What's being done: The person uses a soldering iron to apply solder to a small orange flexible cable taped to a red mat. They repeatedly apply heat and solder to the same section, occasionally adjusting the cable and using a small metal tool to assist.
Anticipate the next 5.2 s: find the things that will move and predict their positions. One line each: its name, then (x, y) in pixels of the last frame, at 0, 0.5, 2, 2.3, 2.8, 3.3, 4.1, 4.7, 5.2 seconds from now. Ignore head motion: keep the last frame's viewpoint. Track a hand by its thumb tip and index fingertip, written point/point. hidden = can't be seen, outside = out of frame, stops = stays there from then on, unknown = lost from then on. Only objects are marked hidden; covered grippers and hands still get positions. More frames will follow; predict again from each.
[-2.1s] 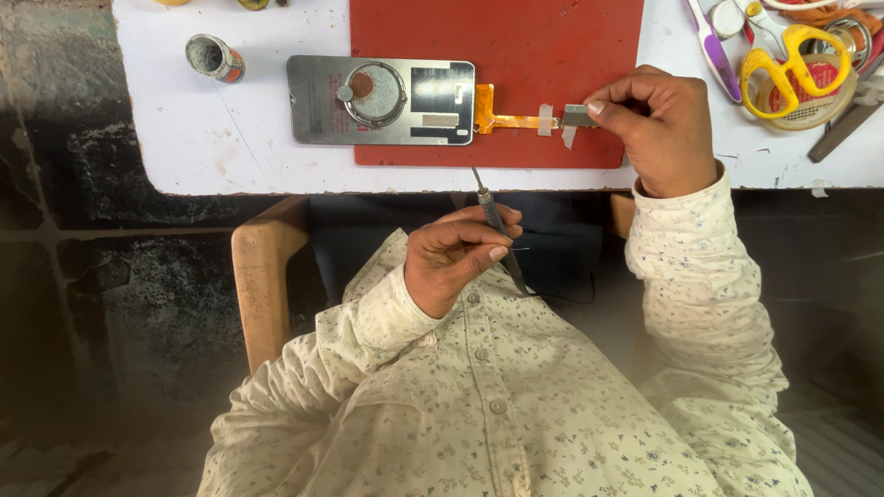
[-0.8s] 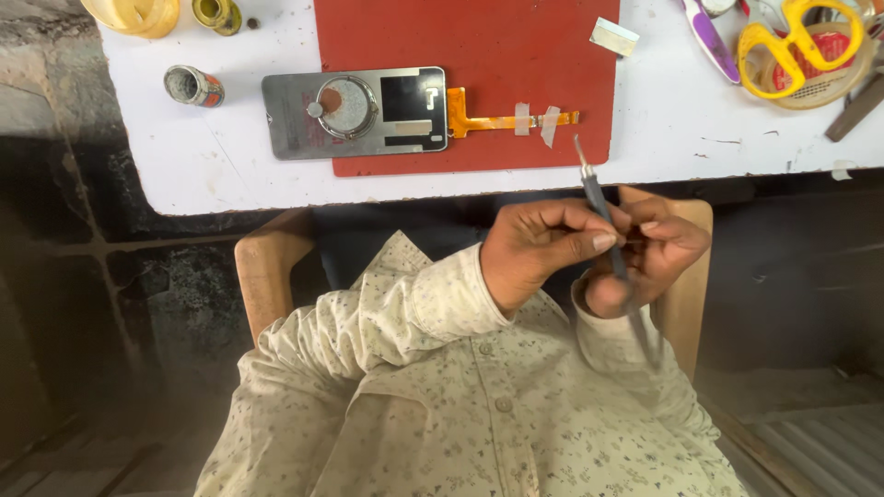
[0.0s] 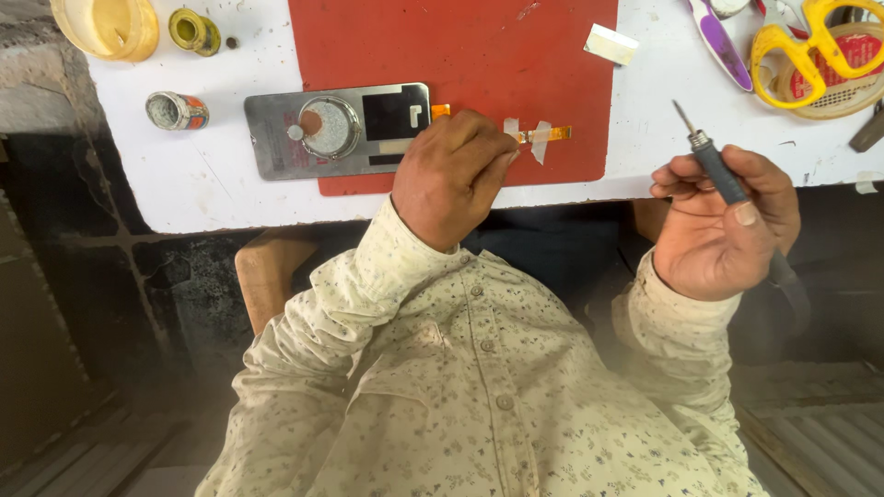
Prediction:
soldering iron with dark grey handle: (722, 179) (674, 195) (630, 201) (654, 193) (647, 190) (630, 196) (642, 192) stops
right hand: (739, 202)/(729, 163) (642, 186)/(662, 162) (590, 182)/(588, 161) (611, 178)/(618, 155) (605, 169)/(622, 151) (581, 174)/(592, 156) (588, 172)/(600, 154) stops

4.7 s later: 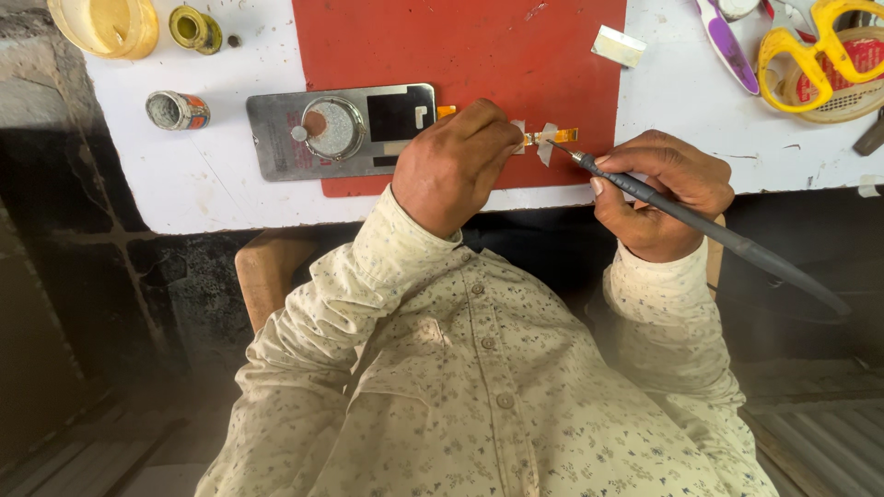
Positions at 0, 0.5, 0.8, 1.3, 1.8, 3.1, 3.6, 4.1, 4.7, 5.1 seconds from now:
soldering iron with dark grey handle: (646, 195) (646, 194) (647, 192) (647, 193) (649, 187) (651, 191) (652, 191) (666, 193) (658, 196) (652, 197)
left hand: (516, 145)/(513, 138) (512, 143)/(512, 135) (512, 142)/(513, 134) (515, 142)/(514, 137) (501, 56)/(498, 57) outside outside (508, 145)/(505, 140) (514, 142)/(512, 135) (514, 143)/(512, 136)
right hand: (595, 170)/(608, 156) (595, 170)/(607, 156) (594, 170)/(607, 155) (594, 167)/(605, 154) (596, 164)/(610, 153) (594, 166)/(611, 156) (595, 166)/(612, 155) (615, 170)/(633, 157) (607, 168)/(624, 158) (601, 170)/(616, 158)

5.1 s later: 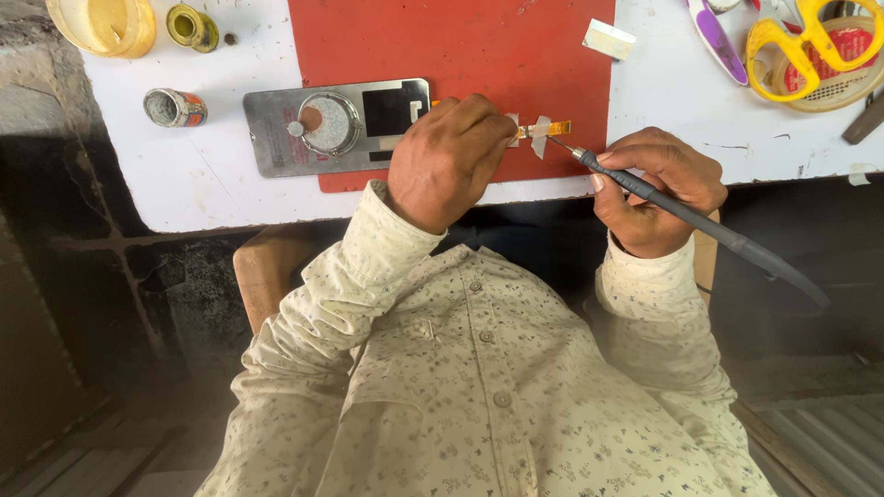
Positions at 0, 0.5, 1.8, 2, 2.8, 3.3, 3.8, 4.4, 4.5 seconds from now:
soldering iron with dark grey handle: (646, 191) (649, 191) (629, 196) stops
right hand: (596, 165)/(610, 153) (594, 166)/(611, 154) (577, 169)/(590, 156) stops

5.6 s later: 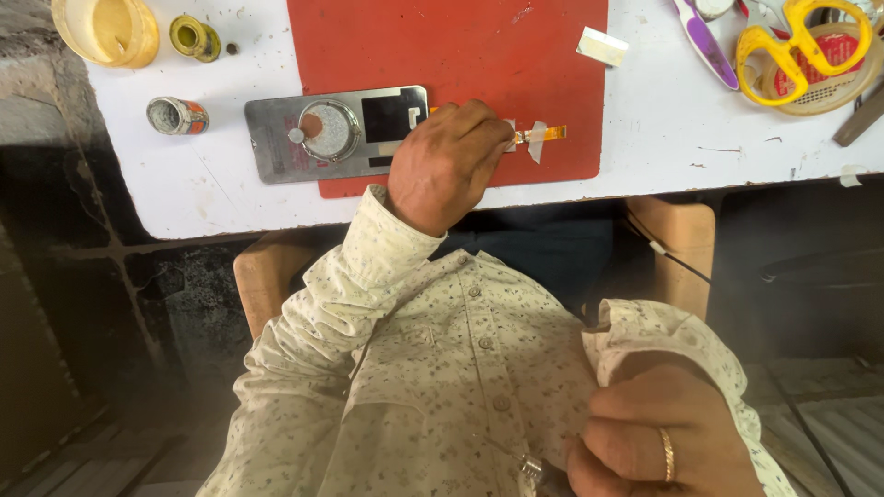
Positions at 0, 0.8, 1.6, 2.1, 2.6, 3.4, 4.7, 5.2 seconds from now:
soldering iron with dark grey handle: (555, 483) (637, 218) (626, 204) (609, 210) (608, 211) (612, 207) (395, 193) (417, 181)
left hand: (505, 143)/(507, 135) (501, 142)/(500, 140) (505, 161)/(504, 152) (499, 148)/(499, 146) (501, 147)/(503, 143) (502, 151)/(506, 143) (407, 190)/(426, 196) (429, 181)/(443, 185)
right hand: (567, 442)/(601, 435) (600, 200)/(619, 186) (586, 181)/(607, 169) (564, 184)/(576, 173) (564, 183)/(575, 173) (570, 180)/(582, 169) (572, 300)/(567, 283) (697, 107)/(725, 78)

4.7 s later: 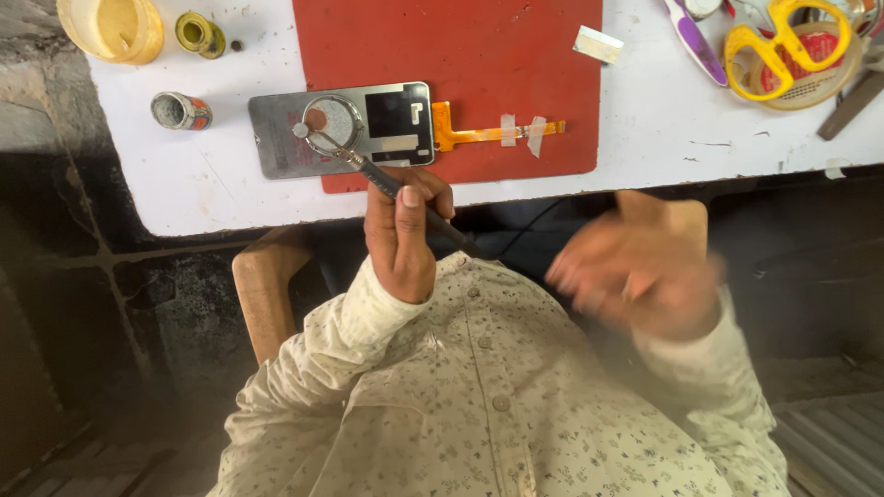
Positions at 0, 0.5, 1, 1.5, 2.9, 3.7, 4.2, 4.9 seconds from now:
soldering iron with dark grey handle: (396, 191) (417, 179) (411, 181) (408, 179) (426, 174) stops
yellow-handled scissors: (776, 37) (776, 37) (696, 57) (699, 64) stops
round translucent container with red label: (804, 66) (804, 66) (804, 66) (855, 88) (804, 94) stops
left hand: (408, 187)/(426, 193) (429, 179)/(442, 184) (426, 181)/(437, 184) (423, 181)/(432, 182) (440, 174)/(449, 181) (450, 175)/(456, 184) stops
right hand: (572, 293)/(566, 276) (687, 107)/(713, 79) (629, 97)/(660, 61) (815, 131)/(829, 92) (632, 74)/(647, 67) unknown

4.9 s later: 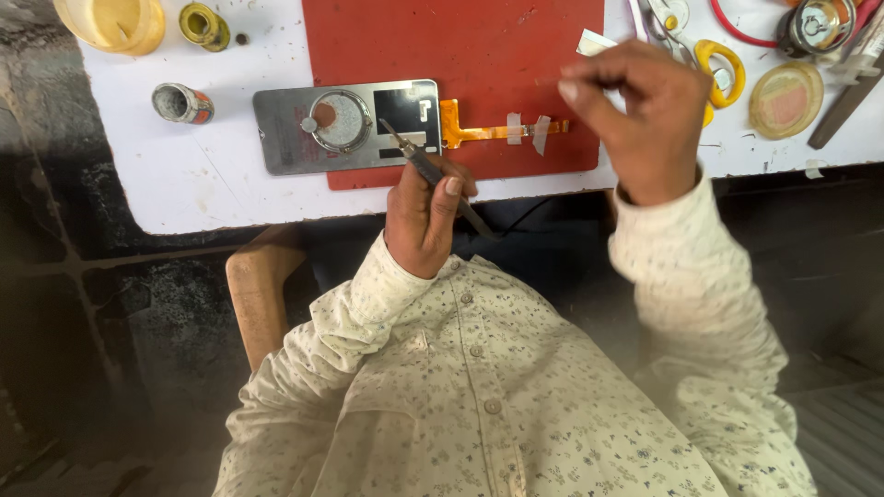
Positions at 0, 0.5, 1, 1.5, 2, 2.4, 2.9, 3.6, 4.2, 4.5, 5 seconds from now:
soldering iron with dark grey handle: (432, 173) (491, 172) (493, 172) (491, 171) (487, 171) (485, 170) (489, 171) (477, 171) (552, 137) (593, 221) (699, 197)
small narrow metal blade: hidden (540, 136) (537, 135) (536, 133) (536, 133) (536, 132) (538, 134) (600, 100) (615, 92) stops
left hand: (453, 176)/(456, 181) (515, 185)/(506, 127) (516, 188)/(506, 146) (515, 187)/(504, 145) (511, 187)/(503, 149) (510, 186)/(502, 150) (513, 187)/(506, 148) (500, 180)/(494, 170) (581, 159)/(587, 153) (628, 247)/(630, 237) (510, 162)/(503, 126)
right hand: (569, 86)/(572, 76) (553, 144)/(558, 134) (548, 142)/(550, 135) (547, 141)/(549, 132) (547, 140)/(549, 133) (548, 141)/(549, 134) (552, 143)/(550, 138) (598, 109)/(607, 98) (487, 341)/(502, 283) (594, 294)/(635, 223) (738, 239)/(708, 183)

